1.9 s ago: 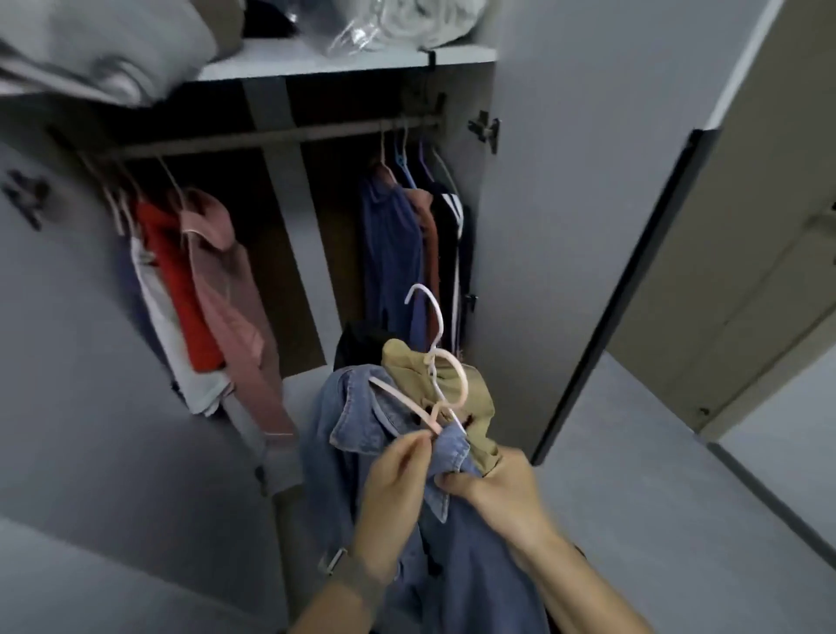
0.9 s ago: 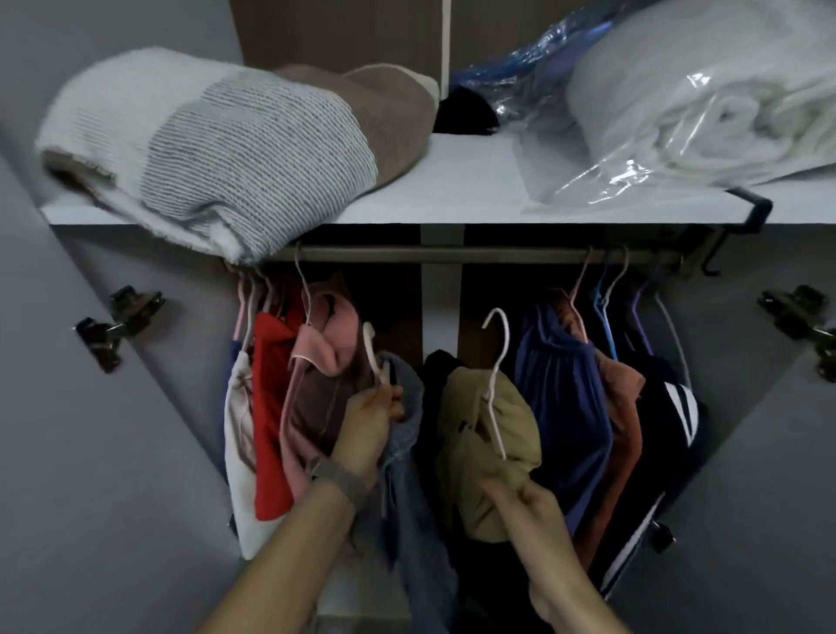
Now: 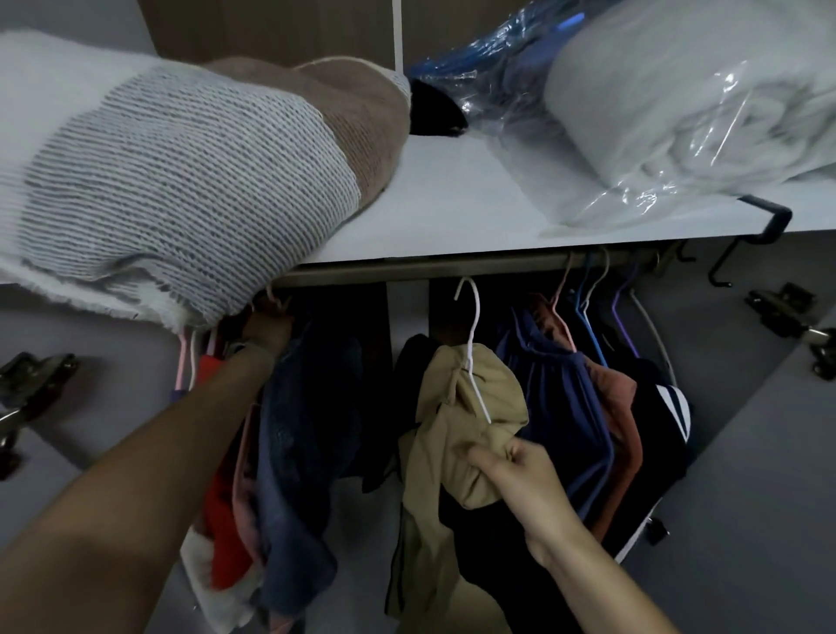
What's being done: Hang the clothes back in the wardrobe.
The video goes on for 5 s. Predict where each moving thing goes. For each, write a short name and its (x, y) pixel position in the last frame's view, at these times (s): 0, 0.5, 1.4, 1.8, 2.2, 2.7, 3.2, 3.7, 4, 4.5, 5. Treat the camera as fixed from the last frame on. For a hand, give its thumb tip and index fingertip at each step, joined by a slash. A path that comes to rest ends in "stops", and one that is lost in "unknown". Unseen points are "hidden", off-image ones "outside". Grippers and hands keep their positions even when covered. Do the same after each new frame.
blue denim shirt on hanger: (303, 451) (288, 486) (288, 486) (288, 486) hidden hidden hidden hidden hidden hidden hidden
khaki and black jacket on hanger: (464, 497) (380, 503) (349, 503) (378, 490) (378, 490) hidden hidden hidden hidden hidden hidden
left hand: (285, 318)/(276, 316) (232, 448)/(251, 435) (215, 477)/(235, 472) (453, 423)/(468, 422) (742, 572)/(761, 568) unknown
right hand: (463, 450)/(460, 458) (378, 379)/(369, 414) (319, 423)/(341, 385) (534, 458)/(531, 457) outside unknown

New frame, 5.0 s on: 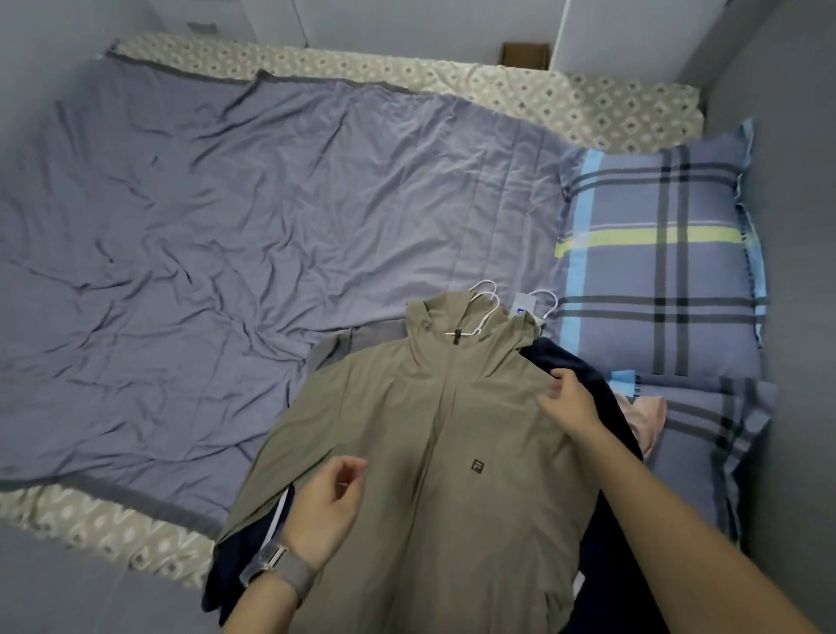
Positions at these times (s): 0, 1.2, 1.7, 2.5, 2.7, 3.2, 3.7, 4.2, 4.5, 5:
olive hooded jacket on hanger: (438, 490) (428, 565) (418, 566) (413, 576) (400, 586) (426, 579) (441, 566) (435, 575) (404, 615) outside
navy and white track jacket on hanger: (248, 549) (248, 549) (248, 549) (417, 438) (444, 487) (453, 479) (431, 490) (418, 483) (393, 485) outside
left hand: (361, 478)/(368, 471) (392, 501)/(387, 494) (326, 522)/(298, 540) (314, 574)/(276, 575) (320, 532)/(274, 545) (350, 528)/(292, 536) (337, 537)/(290, 556) (328, 536)/(291, 561) (285, 579)/(249, 602) unknown
right hand: (536, 398)/(552, 374) (496, 525)/(561, 532) (457, 518)/(453, 520) (467, 407)/(506, 432) (462, 506)/(522, 511) (487, 444)/(490, 461) (496, 392)/(508, 384) (444, 427)/(443, 421) (378, 566)/(405, 532) outside

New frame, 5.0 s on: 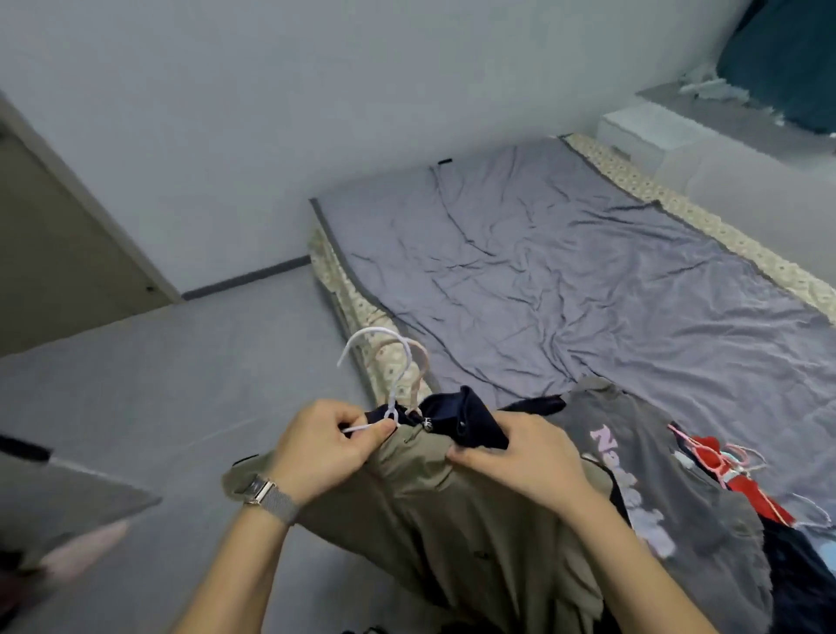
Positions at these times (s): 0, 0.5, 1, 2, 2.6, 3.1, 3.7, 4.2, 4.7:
olive hooded jacket on hanger: (457, 529) (28, 588) outside outside outside hidden hidden hidden hidden
navy and white track jacket on hanger: (457, 418) outside outside outside hidden hidden hidden hidden hidden
left hand: (391, 424)/(353, 445) outside outside unknown
right hand: (445, 447)/(468, 454) (23, 534)/(39, 540) outside outside unknown

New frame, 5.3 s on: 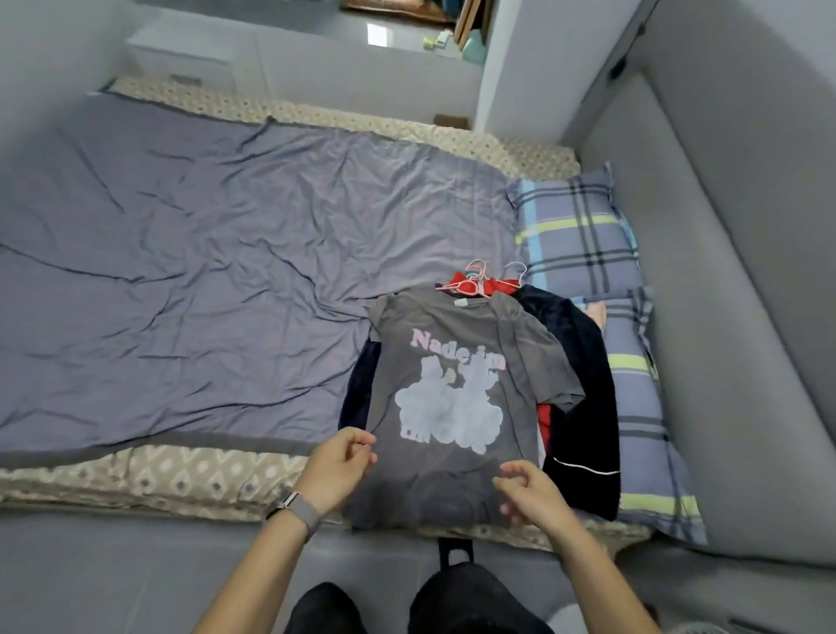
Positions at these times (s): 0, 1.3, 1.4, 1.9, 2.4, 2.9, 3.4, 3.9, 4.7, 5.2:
gray printed T-shirt on pink hanger: (451, 399) (447, 405) (449, 399) (484, 395) (485, 396) (489, 384) (459, 429) outside outside hidden
dark navy velvet top on hanger: (581, 405) (581, 405) (581, 405) (581, 405) (481, 374) (450, 355) (444, 377) (300, 596) outside hidden
left hand: (361, 448)/(376, 445) (432, 341)/(437, 330) (438, 321)/(422, 317) (446, 290)/(437, 313) (440, 298)/(434, 317) (449, 283)/(443, 301) (380, 323)/(373, 334) outside unknown
right hand: (496, 482)/(499, 475) (478, 304)/(478, 311) (473, 309)/(470, 318) (512, 296)/(510, 294) (516, 300)/(521, 305) (539, 288)/(542, 298) (530, 345)/(542, 345) outside unknown

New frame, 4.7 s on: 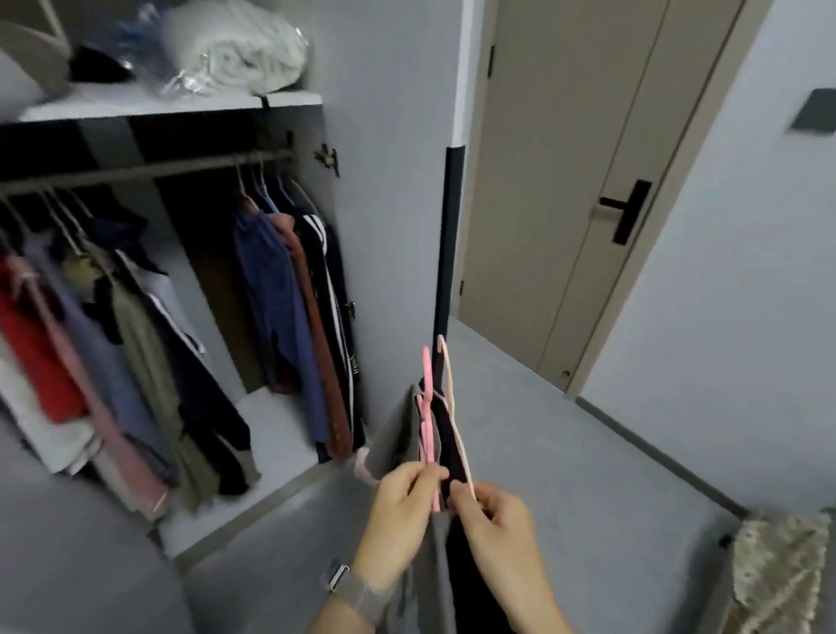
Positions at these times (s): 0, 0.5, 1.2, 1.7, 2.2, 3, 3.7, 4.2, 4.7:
gray printed T-shirt on pink hanger: (425, 549) (238, 410) (197, 285) (177, 306) (167, 301) (157, 282) (157, 282) (157, 282) hidden
dark navy velvet top on hanger: (470, 575) (295, 412) (263, 285) (263, 281) (258, 301) (227, 324) (229, 332) (199, 332) (199, 332)
left hand: (440, 462)/(454, 479) (237, 358)/(252, 366) (161, 224)/(173, 220) (119, 228)/(129, 232) (124, 234)/(130, 242) (92, 287)/(95, 273) (129, 289)/(134, 278) (223, 246)/(229, 234) (322, 287)/(331, 285)
right hand: (450, 483)/(448, 521) (295, 364)/(295, 388) (254, 230)/(255, 243) (248, 221)/(244, 231) (233, 231)/(229, 240) (141, 219)/(139, 234) (146, 237)/(147, 245) (281, 232)/(283, 230) (366, 323)/(369, 322)

